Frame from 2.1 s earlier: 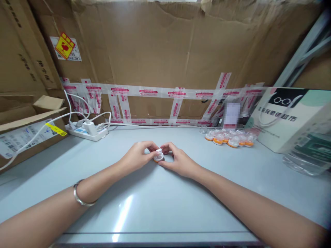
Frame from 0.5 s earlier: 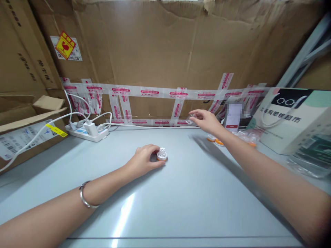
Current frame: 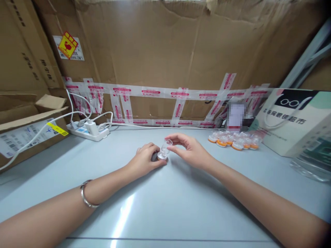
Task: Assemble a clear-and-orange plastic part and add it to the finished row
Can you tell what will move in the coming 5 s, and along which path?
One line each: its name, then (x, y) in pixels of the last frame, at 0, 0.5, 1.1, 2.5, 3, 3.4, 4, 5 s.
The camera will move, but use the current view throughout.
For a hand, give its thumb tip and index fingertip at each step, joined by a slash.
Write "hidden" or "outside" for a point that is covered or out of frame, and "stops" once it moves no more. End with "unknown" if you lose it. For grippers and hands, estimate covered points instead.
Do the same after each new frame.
white-and-orange plastic base: (162, 155) (163, 156) (163, 156) (165, 152) (165, 148) (168, 152) (169, 156) (165, 149)
clear plastic cap: (168, 144) (165, 150) (163, 150) (168, 139) (168, 136) (169, 139) (172, 143) (166, 140)
left hand: (167, 162)/(162, 155) (167, 162)/(163, 156) (167, 162)/(163, 156) (173, 156)/(176, 147) (170, 150)/(172, 148) (168, 148)/(175, 151) (169, 153)/(177, 157) (168, 149)/(168, 146)
right hand: (168, 147)/(164, 139) (166, 151)/(161, 146) (165, 153)/(160, 149) (171, 146)/(167, 138) (170, 137)/(170, 134) (174, 133)/(171, 134) (176, 141)/(168, 138) (170, 140)/(168, 128)

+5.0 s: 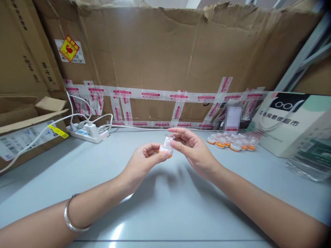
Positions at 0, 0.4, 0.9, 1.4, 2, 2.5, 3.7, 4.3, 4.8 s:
white-and-orange plastic base: (166, 151) (166, 152) (168, 154) (167, 155) (166, 152) (161, 146) (163, 148) (162, 146) (171, 148)
clear plastic cap: (168, 143) (169, 142) (170, 145) (169, 147) (169, 144) (159, 139) (161, 140) (161, 139) (170, 144)
left hand: (169, 151)/(169, 148) (169, 152)/(169, 148) (169, 153)/(171, 154) (169, 154)/(173, 155) (169, 152)/(169, 151) (162, 145)/(163, 144) (165, 149)/(162, 148) (164, 148)/(164, 146) (163, 158)/(165, 146)
right hand: (171, 143)/(169, 131) (170, 144)/(167, 131) (174, 139)/(174, 139) (172, 140)/(178, 142) (175, 136)/(172, 135) (163, 150)/(163, 146) (165, 153)/(168, 151) (167, 148)/(166, 147) (166, 151)/(169, 146)

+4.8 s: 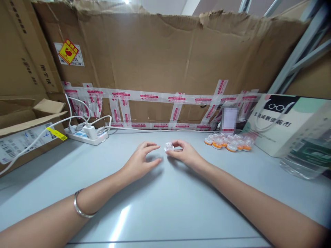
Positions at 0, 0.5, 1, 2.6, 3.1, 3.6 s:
white-and-orange plastic base: (169, 149) (228, 150) stops
clear plastic cap: (169, 145) (229, 146) stops
left hand: (162, 159)/(163, 148) (161, 162)/(164, 156) (161, 163)/(165, 157) (153, 143)/(156, 148) (155, 146)/(157, 151) (188, 130)/(185, 131)
right hand: (165, 152)/(168, 147) (226, 151)/(233, 150) (226, 150)/(235, 147) unknown

